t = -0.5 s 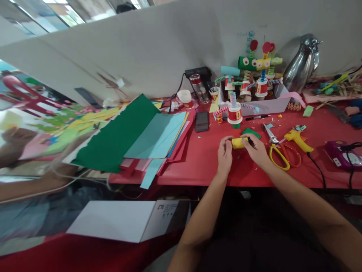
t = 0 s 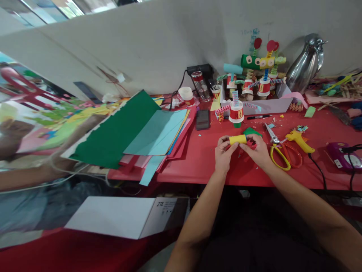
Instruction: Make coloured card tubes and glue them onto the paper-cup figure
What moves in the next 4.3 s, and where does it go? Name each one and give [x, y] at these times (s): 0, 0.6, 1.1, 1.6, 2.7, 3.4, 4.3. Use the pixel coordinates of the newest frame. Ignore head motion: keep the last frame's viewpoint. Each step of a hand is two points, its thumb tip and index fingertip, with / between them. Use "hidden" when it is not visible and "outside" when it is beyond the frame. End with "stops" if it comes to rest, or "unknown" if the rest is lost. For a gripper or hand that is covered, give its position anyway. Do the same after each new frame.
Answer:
left hand: [238, 143]/[236, 142] [234, 140]/[236, 144] [235, 141]/[235, 144] [228, 139]/[227, 140] [236, 143]/[235, 144] [238, 144]/[234, 135] [242, 144]/[237, 136]
right hand: [240, 143]/[244, 141] [239, 142]/[242, 146] [241, 140]/[244, 147] [245, 139]/[244, 140] [242, 141]/[243, 142] [248, 135]/[243, 136] [258, 131]/[243, 122]

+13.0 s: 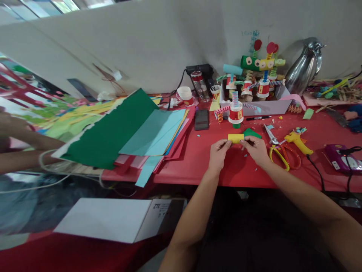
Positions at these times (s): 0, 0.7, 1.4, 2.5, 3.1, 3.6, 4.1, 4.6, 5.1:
yellow card tube with blue lining: [236, 138] [236, 139] [235, 138] [236, 137] [233, 135] [229, 138] [229, 140] [232, 141] [235, 139]
left hand: [233, 140]/[232, 144] [234, 141]/[232, 141] [231, 142]/[232, 145] [232, 142]/[232, 144] [227, 140]/[228, 141] [222, 142]/[219, 137] [207, 137]/[212, 142] [231, 142]/[228, 134] [234, 143]/[232, 134]
right hand: [238, 140]/[241, 144] [238, 140]/[241, 143] [236, 144]/[239, 142] [238, 139]/[242, 146] [253, 130]/[250, 141] [240, 140]/[239, 148] [230, 158]/[234, 162] [239, 147]/[235, 143] [242, 140]/[240, 140]

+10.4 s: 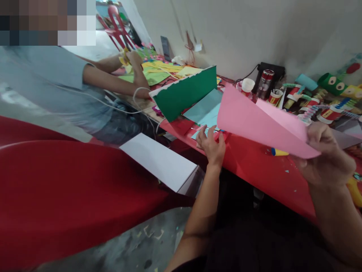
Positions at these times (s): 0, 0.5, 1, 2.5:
pink card sheet: [263, 125] [256, 170] [260, 171] [270, 169]
left hand: [221, 134]/[216, 127] [237, 159]/[230, 147] [245, 184]/[234, 170] [239, 155]/[235, 146]
right hand: [304, 134]/[312, 142] [287, 192]/[280, 188] [280, 209]/[270, 190] [300, 187]/[297, 180]

